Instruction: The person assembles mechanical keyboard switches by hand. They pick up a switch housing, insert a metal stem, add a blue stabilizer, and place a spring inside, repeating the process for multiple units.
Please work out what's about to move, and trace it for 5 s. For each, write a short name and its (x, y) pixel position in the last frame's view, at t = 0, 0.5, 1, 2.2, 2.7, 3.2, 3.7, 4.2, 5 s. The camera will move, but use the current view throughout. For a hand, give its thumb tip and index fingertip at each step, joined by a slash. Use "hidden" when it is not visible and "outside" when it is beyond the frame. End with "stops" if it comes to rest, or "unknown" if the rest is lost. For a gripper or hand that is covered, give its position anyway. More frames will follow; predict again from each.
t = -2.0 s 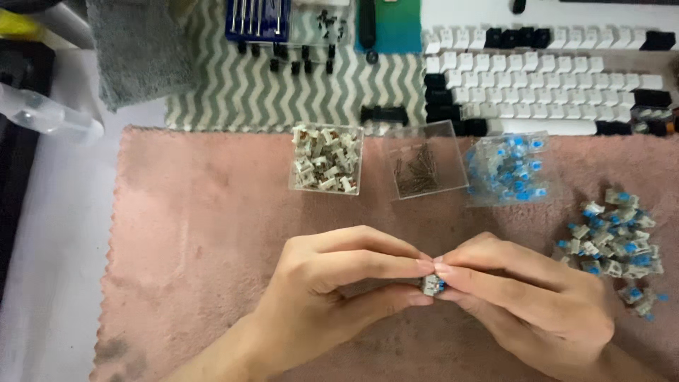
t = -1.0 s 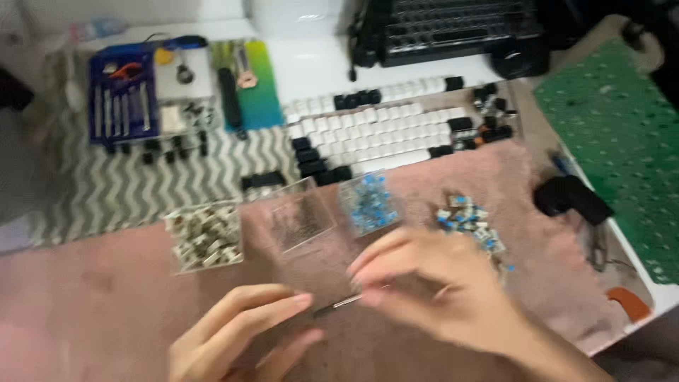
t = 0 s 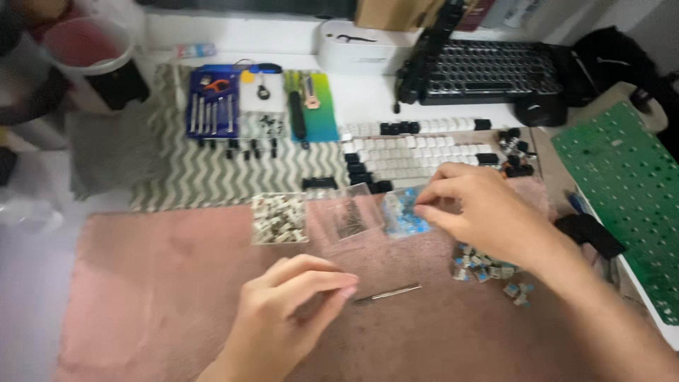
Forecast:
clear switch top with blue stem: hidden (392, 241) (363, 292) stops
small metal spring: hidden hidden hidden hidden hidden hidden (385, 265) (358, 273) (357, 281)
left hand: (350, 288)/(354, 283) (351, 285)/(367, 270) (354, 298)/(369, 279) (347, 281)/(370, 282) (351, 283)/(373, 286) (349, 281)/(371, 282) (343, 279)/(368, 276) (349, 281)/(368, 282) (348, 287)/(370, 286)
right hand: (416, 210)/(417, 214) (398, 230)/(395, 244) (332, 223)/(318, 217) (360, 274)/(349, 284) (358, 205)/(376, 219) (351, 209)/(359, 216) (384, 277)/(384, 263) (365, 288)/(364, 276) (372, 293)/(353, 255)

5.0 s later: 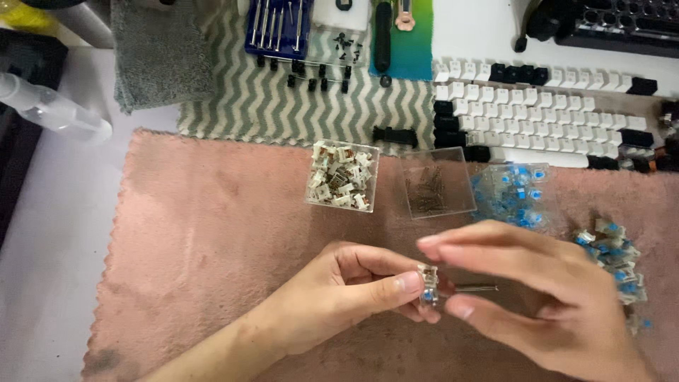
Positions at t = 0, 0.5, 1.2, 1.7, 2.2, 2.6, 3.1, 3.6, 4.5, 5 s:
clear switch top with blue stem: (429, 296) (434, 312) (420, 273) (417, 265) (425, 278) (424, 276) (425, 278) (422, 276) (422, 283) (416, 275)
white switch bottom housing: (428, 277) (439, 296) (478, 274) (462, 267) (448, 282) (445, 283) (441, 282) (436, 280) (426, 285) (427, 274)
small metal spring: (430, 278) (439, 296) (477, 274) (459, 266) (437, 279) (436, 281) (434, 281) hidden hidden hidden
left hand: (418, 286)/(444, 286) (424, 303)/(441, 311) (410, 285)/(421, 248) (412, 288)/(418, 263) (424, 304)/(428, 265) (423, 302)/(425, 266) (427, 300)/(430, 267) (427, 303)/(422, 255) (417, 307)/(410, 291) (428, 301)/(421, 263)
right hand: (448, 302)/(434, 249) (454, 306)/(445, 277) (490, 287)/(489, 260) (466, 290)/(468, 265) (445, 302)/(460, 271) (440, 301)/(457, 278) (441, 298)/(454, 281) (445, 290)/(444, 275) (449, 294)/(436, 280) (444, 282)/(442, 266)

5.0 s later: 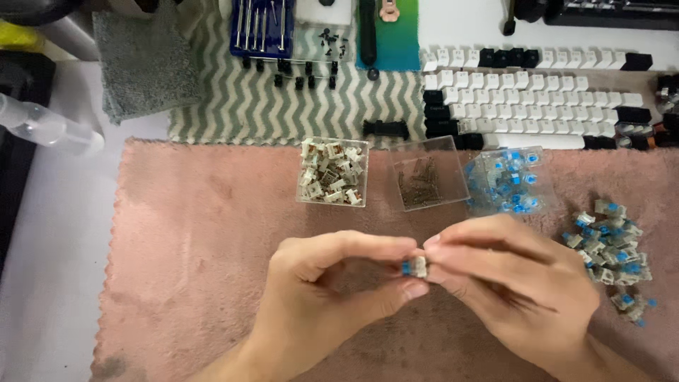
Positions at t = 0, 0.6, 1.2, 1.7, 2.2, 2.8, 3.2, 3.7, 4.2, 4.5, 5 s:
clear switch top with blue stem: (407, 267) (409, 271) (397, 260) (423, 265) (415, 256) outside hidden hidden hidden hidden hidden
white switch bottom housing: (419, 266) (418, 270) (421, 274) (423, 277) (410, 263) outside hidden hidden hidden hidden hidden
clear switch top with blue stem: hidden hidden hidden hidden hidden hidden hidden hidden (509, 238) (429, 293) (424, 262)
left hand: (420, 293)/(411, 256) (413, 281)/(408, 249) (399, 272)/(391, 220) (407, 281)/(404, 262) (400, 267)/(402, 255) (394, 266)/(395, 262) (406, 273)/(404, 267) (423, 286)/(426, 281) (430, 298)/(437, 268) (436, 315)/(434, 296) (413, 272)/(428, 252)
right hand: (437, 273)/(433, 257) (430, 273)/(434, 252) (420, 281)/(403, 256) (438, 275)/(443, 249) (438, 283)/(441, 249) outside (672, 234)/(666, 210) (547, 205)/(531, 207) (526, 234)/(511, 250) (443, 276)/(432, 299) (439, 200)/(419, 184)

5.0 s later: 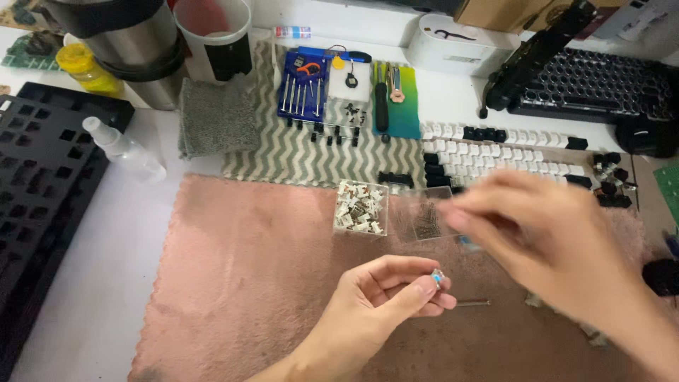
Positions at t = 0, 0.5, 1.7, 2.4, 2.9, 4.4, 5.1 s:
clear switch top with blue stem: (437, 278) (437, 282) (427, 273) (419, 268) (434, 286) hidden hidden
small metal spring: hidden hidden hidden (447, 213) (436, 286) (428, 287) (426, 289)
small metal spring: hidden hidden hidden (446, 213) hidden (432, 264) (432, 264)
left hand: (430, 284)/(439, 271) (428, 280)/(444, 280) (417, 271)/(434, 271) (411, 264)/(426, 250) (429, 287)/(439, 286) (435, 295)/(445, 296) (435, 297)/(446, 297)
right hand: (453, 224)/(437, 215) (368, 209)/(368, 206) (429, 215)/(438, 221) (452, 217)/(455, 229) (445, 287)/(438, 296) (452, 296)/(446, 281) (463, 289)/(445, 266)

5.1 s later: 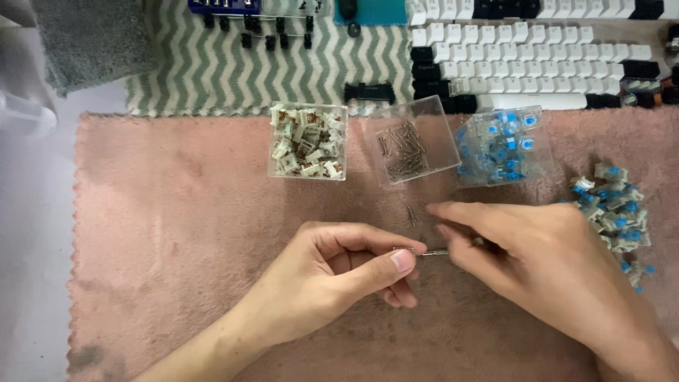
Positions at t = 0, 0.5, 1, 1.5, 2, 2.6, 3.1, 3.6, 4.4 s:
clear switch top with blue stem: hidden hidden (413, 264) (414, 268) (415, 264) (409, 257) (403, 248) (407, 253) (411, 261)
white switch bottom housing: (478, 242) (489, 258) (504, 280) hidden hidden (472, 242) (481, 216) (453, 249) (432, 264)
small metal spring: (399, 250) (405, 265) (434, 266) (423, 268) (418, 267) (411, 260) (406, 250) (415, 254) (421, 259)
left hand: (408, 263)/(428, 257) (413, 283)/(436, 270) (405, 272)/(428, 255) (409, 282)/(425, 259) (401, 270)/(427, 252) (397, 263)/(423, 245) (390, 258)/(414, 236) (394, 261)/(419, 239) (399, 273)/(421, 250)
right hand: (456, 239)/(434, 209) (435, 281)/(414, 254) (450, 270)/(447, 255) (438, 275)/(429, 259) (470, 271)/(488, 249) (473, 265)/(479, 216) (498, 227)/(474, 202) (465, 253)/(454, 234) (448, 272)/(438, 254)

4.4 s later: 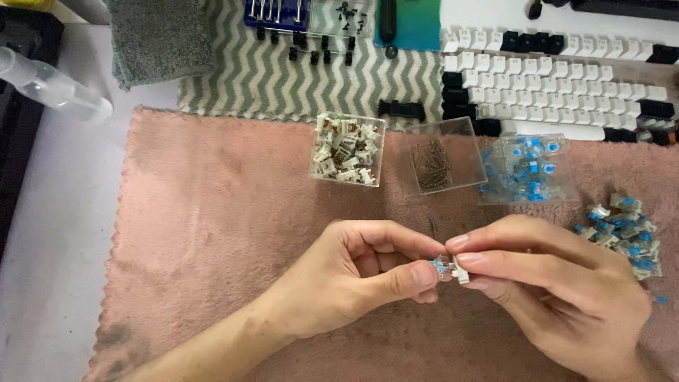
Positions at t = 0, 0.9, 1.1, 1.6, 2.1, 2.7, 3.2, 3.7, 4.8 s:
clear switch top with blue stem: (439, 266) (438, 268) (437, 268) (434, 265) (438, 267) (439, 270) (436, 285) (426, 254) (434, 275)
white switch bottom housing: (459, 271) (453, 268) (452, 269) (449, 265) (449, 270) (447, 272) (443, 286) (433, 254) (445, 277)
left hand: (428, 276)/(448, 258) (439, 285)/(445, 259) (439, 287)/(449, 256) (439, 283)/(442, 255) (428, 278)/(447, 254) (428, 277)/(450, 259) (427, 290)/(445, 278) (433, 269)/(438, 233) (444, 288)/(451, 267)
right hand: (474, 280)/(466, 261) (464, 284)/(463, 273) (459, 281)/(468, 269) (459, 275)/(456, 260) (459, 279)/(461, 263) (454, 280)/(458, 267) (459, 291)/(451, 283) (447, 282)/(433, 253) (454, 279)/(438, 285)

